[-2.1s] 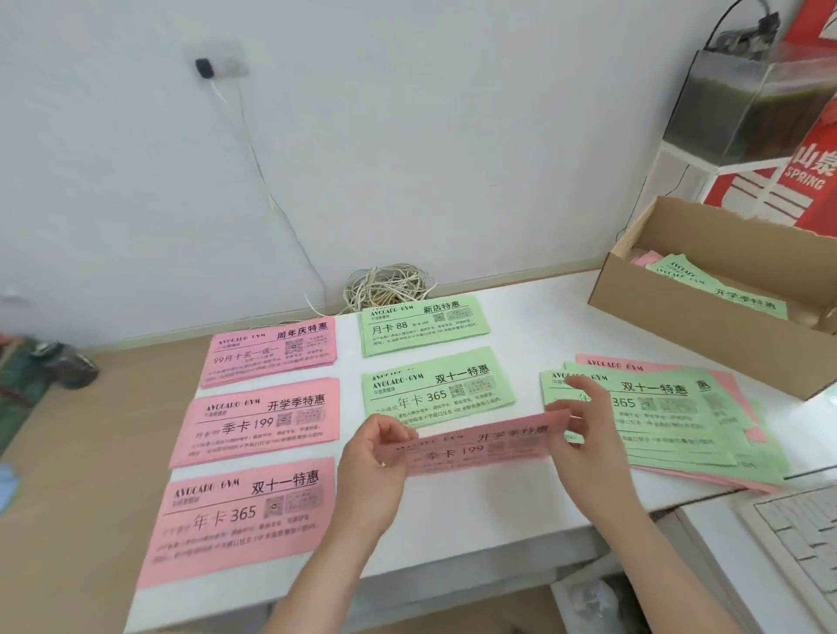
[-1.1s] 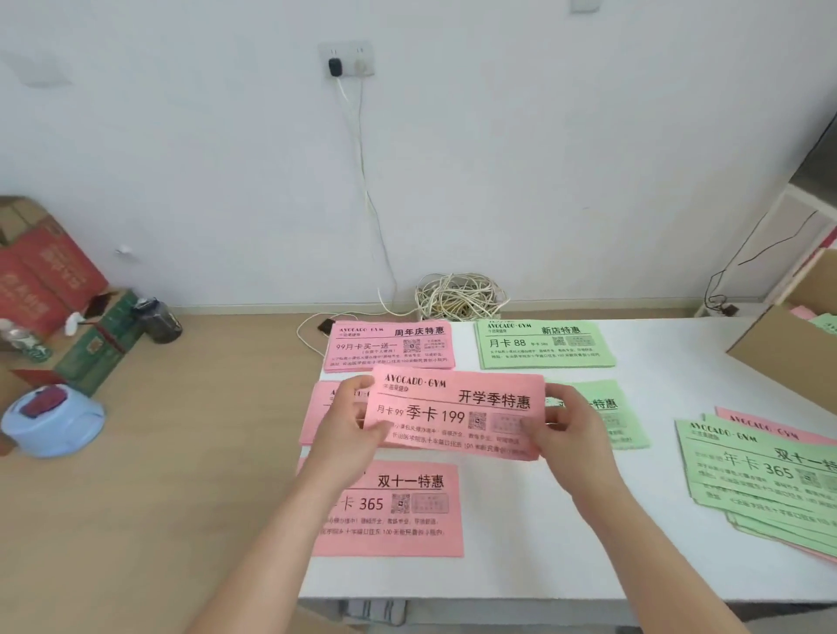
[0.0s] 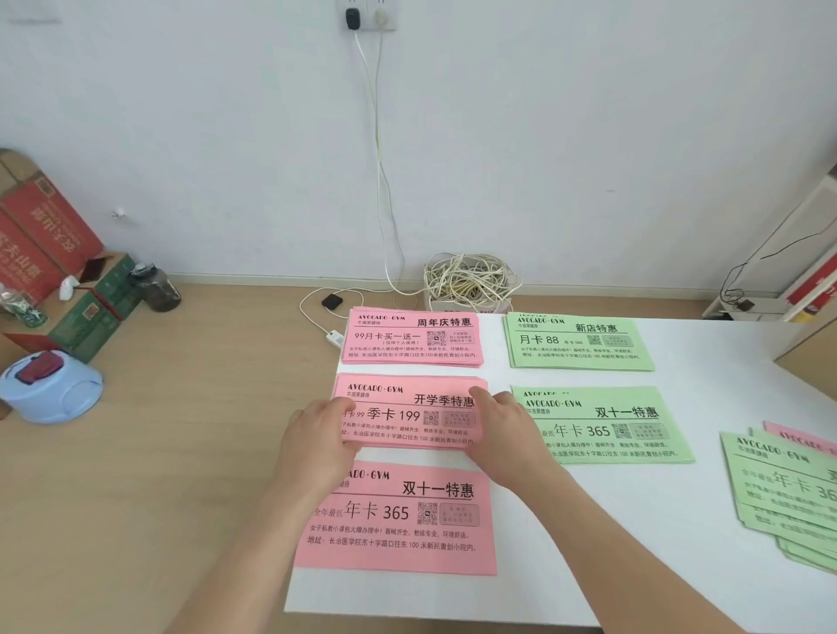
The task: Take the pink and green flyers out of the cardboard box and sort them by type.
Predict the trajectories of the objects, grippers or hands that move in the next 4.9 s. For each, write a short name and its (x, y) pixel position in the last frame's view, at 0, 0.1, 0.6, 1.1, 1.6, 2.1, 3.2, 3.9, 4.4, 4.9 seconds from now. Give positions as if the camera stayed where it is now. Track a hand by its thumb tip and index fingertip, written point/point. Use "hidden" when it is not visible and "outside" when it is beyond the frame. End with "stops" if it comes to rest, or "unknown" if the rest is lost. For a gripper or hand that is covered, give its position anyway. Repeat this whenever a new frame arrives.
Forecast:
bunch of green 365 flyers: (791, 486) (791, 486) (791, 486) (791, 486) (791, 486) (797, 491) (790, 450) (765, 439) (761, 443) (791, 450)
left hand: (357, 434)/(349, 396) (356, 434)/(351, 396) (348, 412)/(350, 388) (583, 463)/(606, 461) outside (757, 533)/(799, 520) outside (836, 512)/(802, 498) outside/(815, 495) outside
right hand: (474, 438)/(472, 394) (476, 434)/(473, 399) (510, 427)/(505, 380) (763, 500)/(735, 454) outside outside outside outside outside outside

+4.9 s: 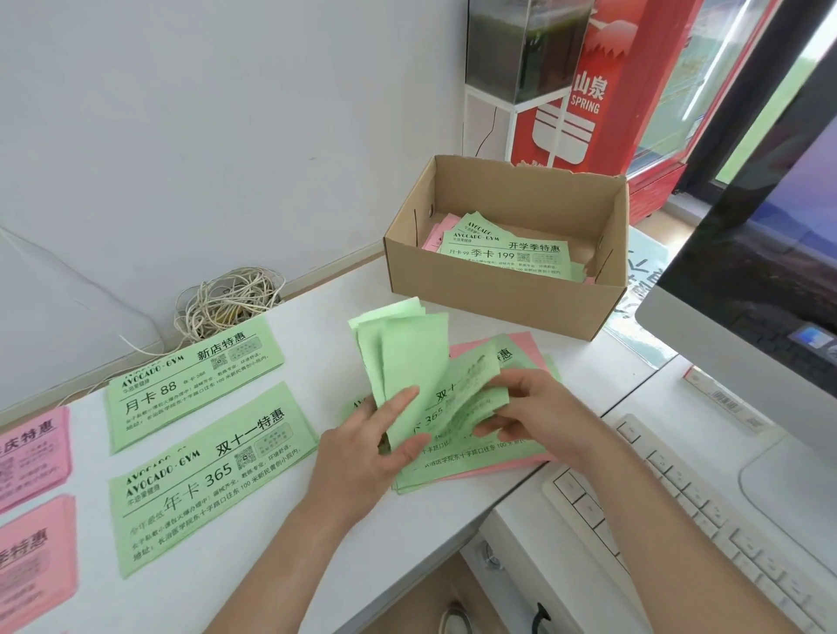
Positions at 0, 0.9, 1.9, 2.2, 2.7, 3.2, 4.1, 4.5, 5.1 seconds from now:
bunch of green 365 flyers: (413, 373) (402, 369) (390, 361) (409, 355) (416, 344) (457, 403) (454, 351) (456, 362) (452, 359)
left hand: (433, 435)/(417, 375) (441, 440)/(408, 367) (389, 404)/(383, 351) (415, 419)/(427, 381) (401, 414)/(395, 344) (448, 462)/(485, 429) (386, 380)/(382, 344) (392, 383)/(381, 339) (377, 372)/(399, 323)
right hand: (491, 410)/(461, 388) (503, 371)/(512, 340) (522, 364)/(524, 338) (525, 361)/(513, 357) (526, 322)/(507, 329) (537, 291)/(518, 331) (521, 351)/(524, 311) (521, 358)/(553, 277) (528, 351)/(511, 302)

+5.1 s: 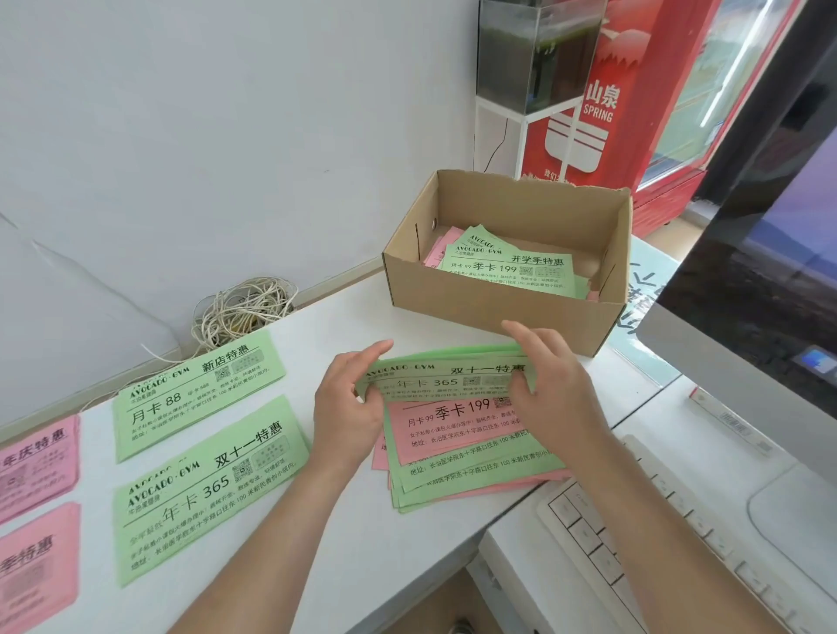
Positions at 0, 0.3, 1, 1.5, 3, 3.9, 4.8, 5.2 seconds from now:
bunch of green 365 flyers: (447, 375) (447, 367) (416, 379) (237, 566) (206, 479) stops
bunch of pink 199 flyers: (458, 421) (458, 421) (458, 421) (458, 421) (458, 421) (472, 397) (477, 389) (441, 342)
left hand: (371, 387)/(393, 340) (391, 378)/(386, 351) (318, 401)/(328, 385) (101, 630)/(121, 585) (397, 444)/(403, 417) (436, 412)/(431, 417) (453, 439)/(463, 390) (423, 412)/(445, 370)
right hand: (523, 368)/(507, 319) (523, 370)/(517, 292) (496, 353)/(483, 317) (324, 498)/(306, 500) (457, 438)/(472, 368) (572, 364)/(558, 364) (538, 373)/(539, 352) (533, 410)/(528, 372)

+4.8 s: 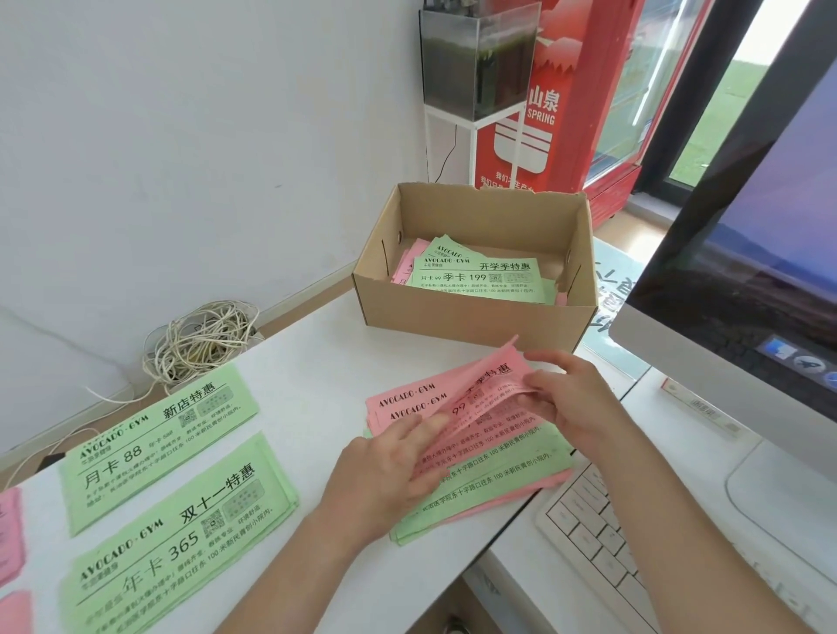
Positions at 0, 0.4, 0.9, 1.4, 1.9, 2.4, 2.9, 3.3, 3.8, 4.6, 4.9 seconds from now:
bunch of pink 199 flyers: (464, 405) (423, 361) (404, 376) (436, 371) (450, 376) (443, 374) (448, 372) (441, 366) (437, 371) (441, 374) (414, 360)
left hand: (447, 462)/(451, 409) (412, 436)/(430, 391) (432, 471)/(422, 444) (422, 450)/(449, 400) (431, 482)/(424, 430) (394, 434)/(418, 411) (430, 481)/(419, 436) (394, 432)/(412, 402) (429, 472)/(417, 430) (423, 473)/(416, 428) (390, 431)/(372, 367)
right hand: (522, 382)/(520, 360) (520, 418)/(511, 380) (500, 429)/(507, 365) (500, 358)/(493, 355) (518, 395)/(520, 354) (527, 361)/(516, 357) (494, 415)/(497, 386) (506, 372)/(520, 339) (495, 405)/(496, 385) (486, 406)/(494, 375) (527, 331)/(511, 344)

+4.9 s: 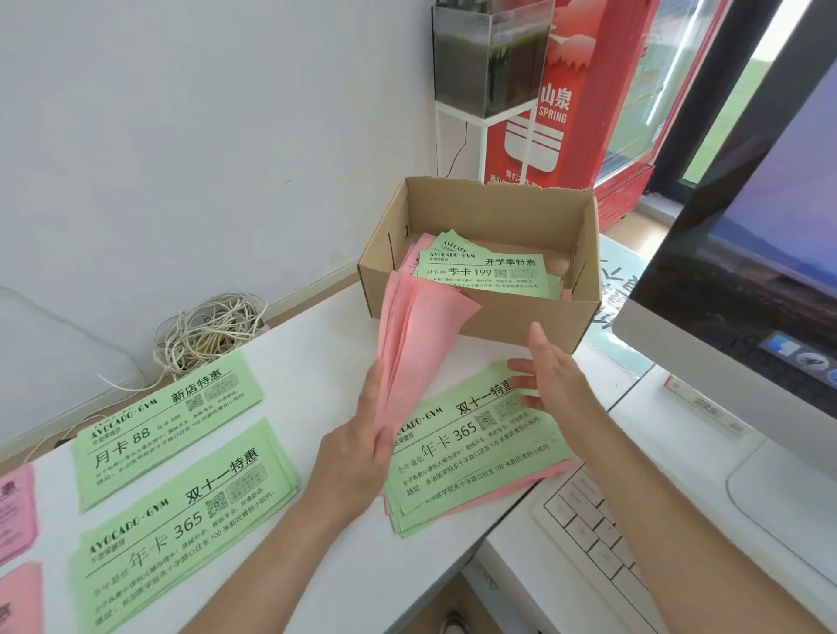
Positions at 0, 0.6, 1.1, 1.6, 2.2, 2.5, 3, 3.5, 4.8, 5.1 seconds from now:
bunch of pink 199 flyers: (416, 350) (459, 396) (458, 400) (373, 445) (281, 557) (289, 555) (236, 571) outside (10, 627) (10, 627)
left hand: (391, 420)/(374, 356) (418, 438)/(417, 443) (407, 451)/(422, 428) (274, 544)/(188, 444) outside outside outside outside outside outside
right hand: (529, 325)/(513, 338) (501, 320)/(488, 355) (512, 365)/(482, 349) (402, 460)/(370, 428) (296, 609)/(263, 587) (301, 616)/(278, 526) (246, 607)/(221, 531) outside outside (171, 589)/(153, 562)

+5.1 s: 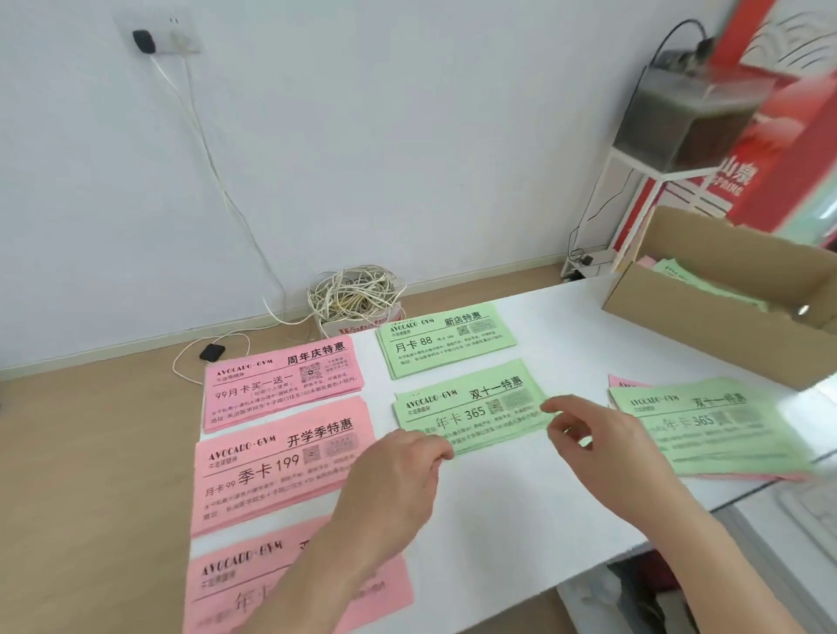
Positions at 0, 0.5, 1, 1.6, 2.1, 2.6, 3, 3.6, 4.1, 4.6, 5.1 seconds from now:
bunch of green 365 flyers: (706, 421) (706, 421) (684, 419) (671, 403) (666, 382) (671, 393) (658, 383) (670, 393) (688, 407) (679, 401) (670, 395)
left hand: (437, 444)/(457, 439) (711, 466)/(696, 432) (664, 474)/(673, 452) (669, 422)/(658, 420) (664, 411)/(704, 365) (694, 452)/(676, 417) (666, 418)/(695, 400) (698, 452)/(680, 411) (681, 449)/(699, 411) (708, 451)/(681, 419) (665, 419)/(681, 402)
right hand: (555, 433)/(539, 412) (734, 467)/(719, 413) (765, 445)/(745, 399) (755, 440)/(766, 415) (753, 440)/(769, 400) (750, 421)/(734, 406) (786, 432)/(778, 395) (807, 413)/(790, 390) (807, 438)/(793, 388) (779, 413)/(782, 387) (783, 417)/(788, 390)

